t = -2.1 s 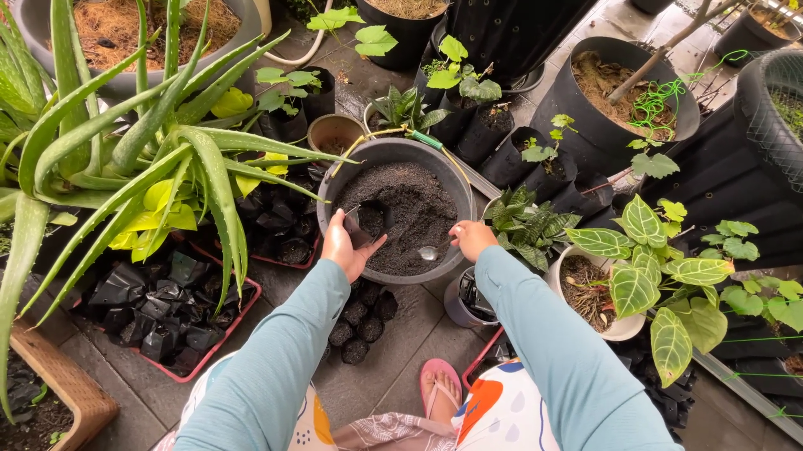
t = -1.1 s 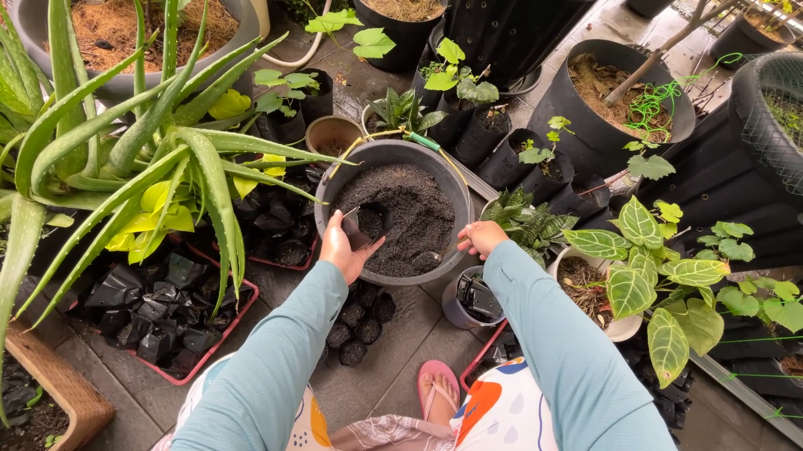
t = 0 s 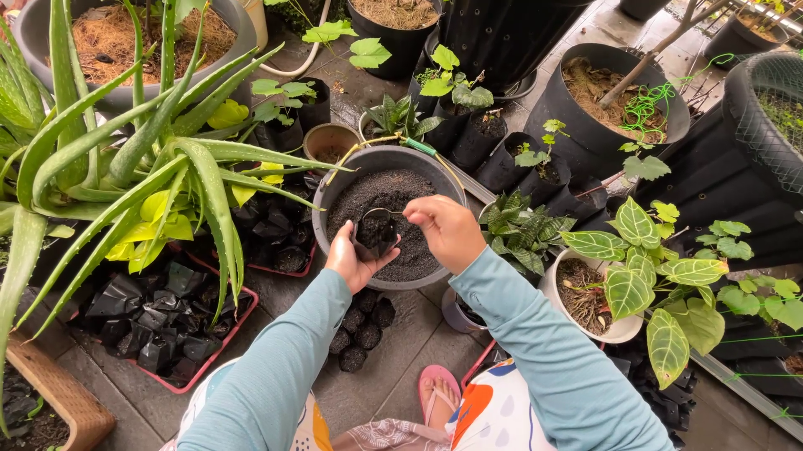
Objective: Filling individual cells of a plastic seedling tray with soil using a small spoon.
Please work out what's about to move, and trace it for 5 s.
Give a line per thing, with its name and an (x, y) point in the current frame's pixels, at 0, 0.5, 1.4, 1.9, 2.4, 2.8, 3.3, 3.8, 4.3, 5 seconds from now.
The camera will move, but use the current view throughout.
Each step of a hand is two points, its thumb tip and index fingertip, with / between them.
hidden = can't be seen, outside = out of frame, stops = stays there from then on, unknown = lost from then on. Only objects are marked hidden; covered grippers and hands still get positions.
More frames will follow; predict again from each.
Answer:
metal spoon: (380, 215) (373, 220) (408, 214) (396, 257) (416, 231) (393, 218) (392, 222) (407, 253) hidden hidden
small black plastic seedling bag: (374, 236) (369, 235) (352, 228) (353, 230) (356, 233) (371, 240) (370, 240) (353, 228) (354, 227) (377, 235)
left hand: (349, 217)/(373, 222) (341, 214)/(378, 218) (320, 218)/(334, 227) (323, 215)/(332, 227) (328, 219)/(346, 217) (349, 223)/(363, 227) (342, 225)/(361, 227) (320, 222)/(339, 225) (321, 221)/(336, 231) (352, 220)/(369, 228)
right hand: (409, 212)/(406, 216) (407, 227)/(401, 225) (445, 188)/(440, 197) (415, 239)/(413, 245) (454, 207)/(443, 218) (447, 191)/(431, 204) (416, 223)/(412, 223) (422, 241)/(420, 247) (391, 278)/(384, 274) (392, 245)/(385, 234)

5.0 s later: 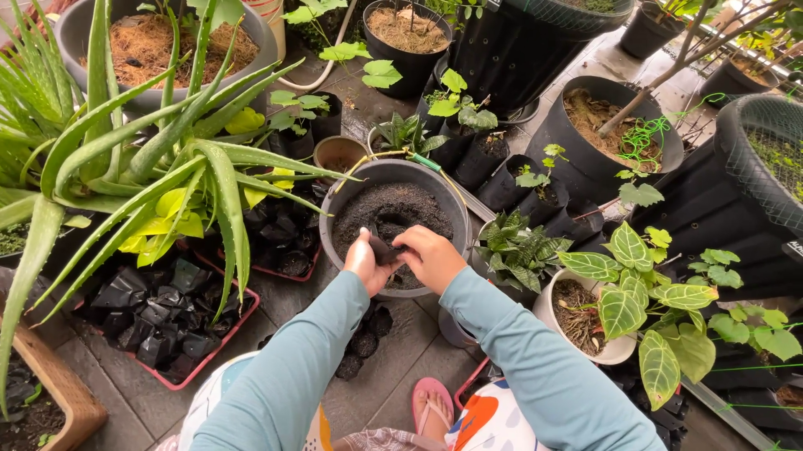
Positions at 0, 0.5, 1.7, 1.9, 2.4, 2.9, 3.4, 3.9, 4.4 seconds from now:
small black plastic seedling bag: (385, 243) (407, 244) (399, 262) (390, 272) (374, 313) (351, 376) (342, 380) stops
left hand: (361, 229)/(377, 237) (395, 231)/(392, 225) (373, 246)/(387, 248) (365, 257)/(375, 253) (353, 311)/(362, 286) (337, 374)/(347, 358) (325, 381)/(341, 367) (326, 387)/(309, 394) (328, 376)/(318, 388)
right hand: (400, 253)/(394, 242) (416, 252)/(416, 251) (413, 267)/(411, 267) (403, 280)/(402, 280) (386, 320)/(388, 320) (400, 316)/(391, 301) (402, 329)/(391, 313) stops

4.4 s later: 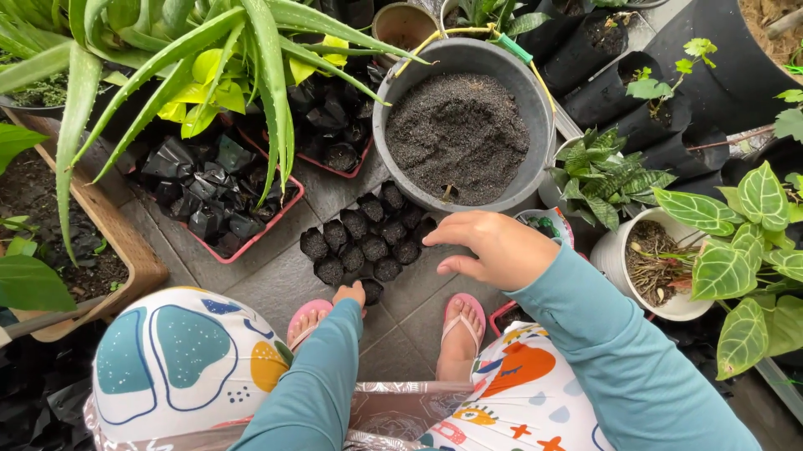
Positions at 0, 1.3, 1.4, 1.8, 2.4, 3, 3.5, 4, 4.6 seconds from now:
small black plastic seedling bag: hidden hidden hidden hidden (525, 238) (501, 216) (451, 220) (421, 216) (414, 210)
left hand: (358, 281)/(347, 289) (373, 269)/(367, 266) (386, 245)/(384, 243) (381, 208)/(382, 193) (390, 225)/(388, 208) (449, 217)/(477, 179) (438, 223)/(442, 220) (424, 202)/(406, 211) (411, 210)/(422, 205)
right hand: (439, 267)/(430, 244) (521, 202)/(521, 185) (530, 204)/(530, 192) (532, 253)/(524, 238) (535, 253)/(535, 248) (502, 229)/(516, 208) (466, 239)/(467, 216) (435, 247)/(446, 235) (433, 251)/(440, 240)

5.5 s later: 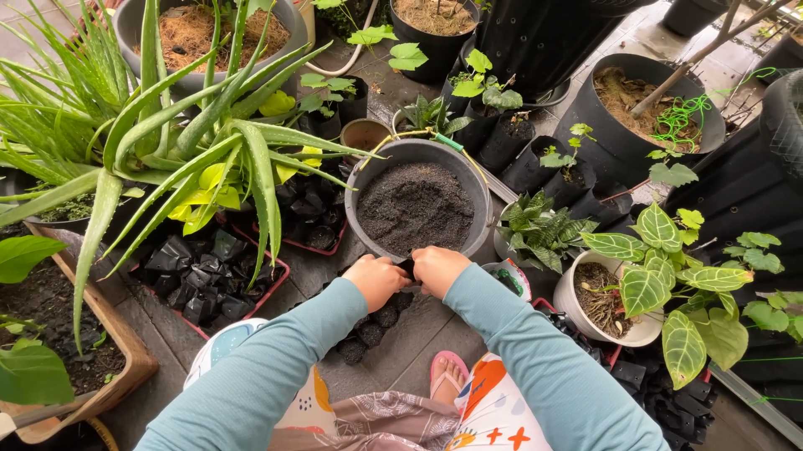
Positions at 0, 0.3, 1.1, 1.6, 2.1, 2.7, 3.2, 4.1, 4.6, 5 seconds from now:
small black plastic seedling bag: (408, 267) (408, 269) (413, 268) (399, 243) (396, 244) (390, 246) (366, 220) (371, 222) stops
left hand: (395, 288)/(400, 285) (394, 281)/(396, 282) (404, 239)/(414, 239) (384, 219)/(400, 228) (384, 218)/(401, 227) (375, 218)/(397, 223) (342, 206)/(362, 201) (348, 205)/(367, 205) stops
right hand: (423, 292)/(426, 281) (428, 305)/(425, 286) (422, 292)/(429, 289) (396, 259)/(409, 270) (421, 242)/(403, 242) (404, 254)/(393, 240) (429, 243)/(404, 233) (419, 238)/(420, 236) (421, 230)/(421, 236) (423, 231)/(422, 234)

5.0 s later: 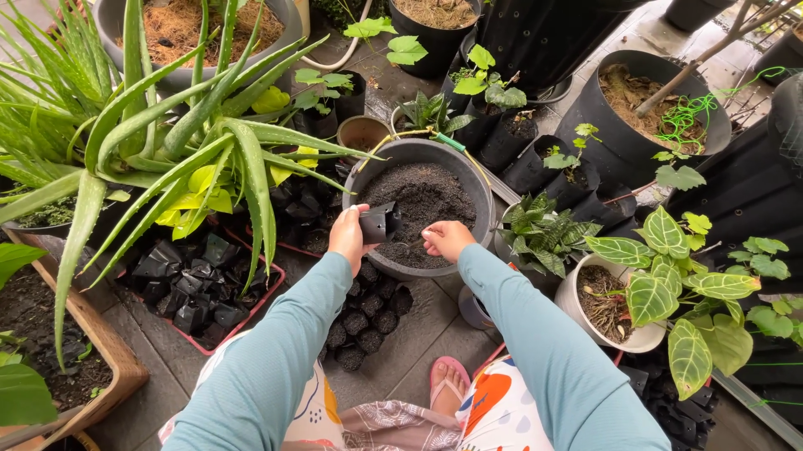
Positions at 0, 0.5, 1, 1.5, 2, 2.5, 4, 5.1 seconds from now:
metal spoon: (415, 247) (424, 252) (435, 222) (411, 216) (399, 200) (400, 191) (422, 246) (427, 215)
small black plastic seedling bag: (378, 223) (387, 228) (380, 223) (388, 222) (388, 215) (369, 212) (370, 214) (402, 223)
left hand: (354, 205)/(369, 204) (364, 210)/(379, 211) (354, 205)/(364, 207) (366, 203)/(376, 205) (362, 200)/(388, 198) (342, 200)/(364, 199) (343, 201)/(360, 205) (378, 205)/(391, 207)
right hand: (427, 233)/(425, 235) (444, 225)/(436, 238) (484, 189)/(466, 207) (463, 177)/(449, 197) (417, 216)/(411, 210) (455, 188)/(441, 194) (459, 229)/(452, 234) (463, 187)/(457, 197)

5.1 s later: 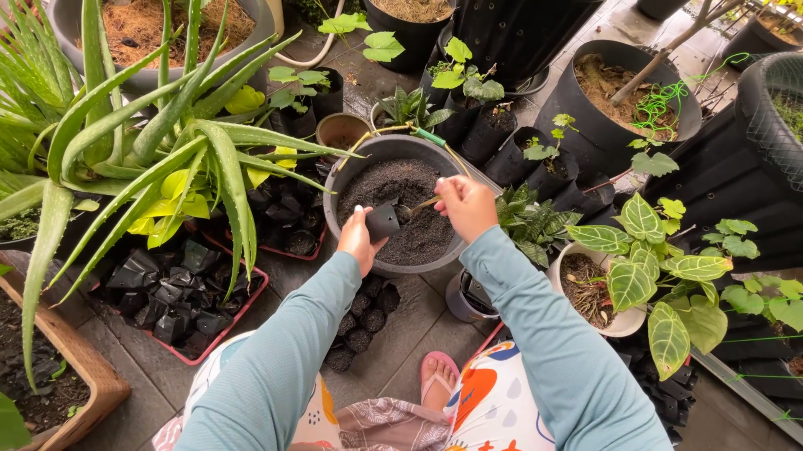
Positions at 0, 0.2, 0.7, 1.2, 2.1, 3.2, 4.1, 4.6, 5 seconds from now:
metal spoon: (406, 212) (392, 199) (387, 200) (415, 230) (404, 248) (417, 216) (378, 179) (402, 234) (402, 242)
small black plastic seedling bag: (383, 220) (378, 220) (367, 219) (349, 206) (354, 208) (362, 223) (354, 210) (329, 204) (336, 204)
left hand: (357, 204)/(371, 205) (356, 207)/(377, 206) (343, 205)/(363, 206) (317, 200)/(336, 199) (326, 201)/(344, 200) (335, 203)/(354, 204) (329, 199)/(344, 204) (301, 197)/(316, 201) (306, 195)/(321, 200)
right hand: (442, 182)/(436, 192) (422, 197)/(419, 198) (417, 205)/(414, 204) (442, 200)/(439, 211) (434, 222)/(426, 232) (473, 177)/(456, 192) (430, 181)/(419, 184) (424, 210)/(419, 217) (407, 223)/(401, 232)

